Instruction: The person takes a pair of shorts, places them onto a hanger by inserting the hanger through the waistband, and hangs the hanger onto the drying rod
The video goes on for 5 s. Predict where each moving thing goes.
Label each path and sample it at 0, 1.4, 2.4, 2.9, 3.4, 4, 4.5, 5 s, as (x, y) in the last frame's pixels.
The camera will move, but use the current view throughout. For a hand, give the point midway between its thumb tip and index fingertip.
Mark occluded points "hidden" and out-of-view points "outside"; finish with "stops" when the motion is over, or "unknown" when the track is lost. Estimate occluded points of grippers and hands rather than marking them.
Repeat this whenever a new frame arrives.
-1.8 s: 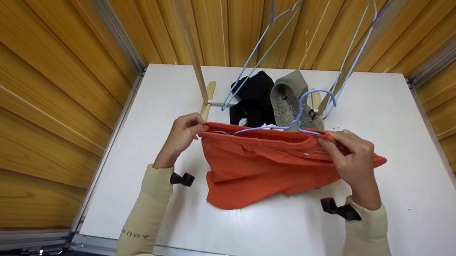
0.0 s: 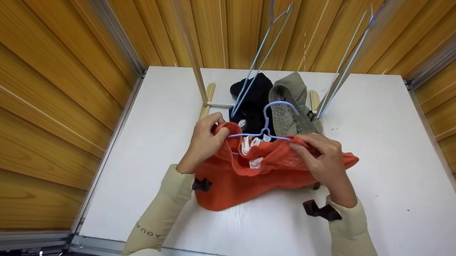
light blue wire hanger: (266, 132) (281, 123) (283, 120) (278, 115) (274, 114) (274, 115) (266, 119) (271, 125)
left hand: (227, 131) (240, 146) (234, 142) (230, 138) (230, 140) (223, 147) (220, 148) (222, 153)
right hand: (296, 146) (311, 139) (313, 140) (325, 140) (338, 141) (338, 144) (335, 155) (335, 164)

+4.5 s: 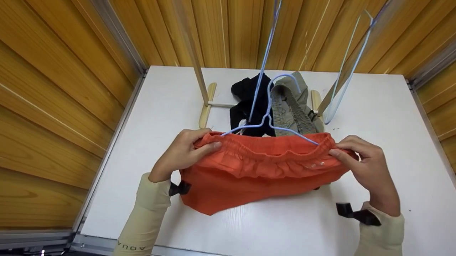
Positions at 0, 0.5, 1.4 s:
light blue wire hanger: (267, 119) (272, 125) (254, 119)
right hand: (336, 156) (336, 164) (327, 155)

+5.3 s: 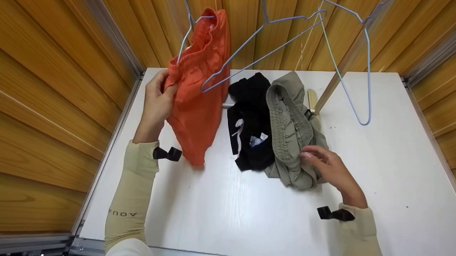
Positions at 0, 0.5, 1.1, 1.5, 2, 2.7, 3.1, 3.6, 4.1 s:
left hand: (182, 78) (182, 82) (174, 77) (185, 88) (216, 113) (238, 137) (246, 141) (249, 142) (252, 141)
right hand: (309, 154) (307, 154) (308, 153) (307, 153) (306, 153) (304, 152) (302, 151) stops

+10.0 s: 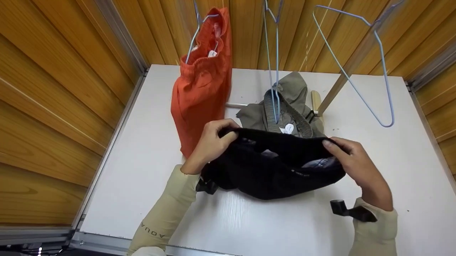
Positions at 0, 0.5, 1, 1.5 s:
left hand: (242, 135) (248, 136) (253, 129) (253, 127)
right hand: (327, 146) (323, 153) (309, 151) (297, 133)

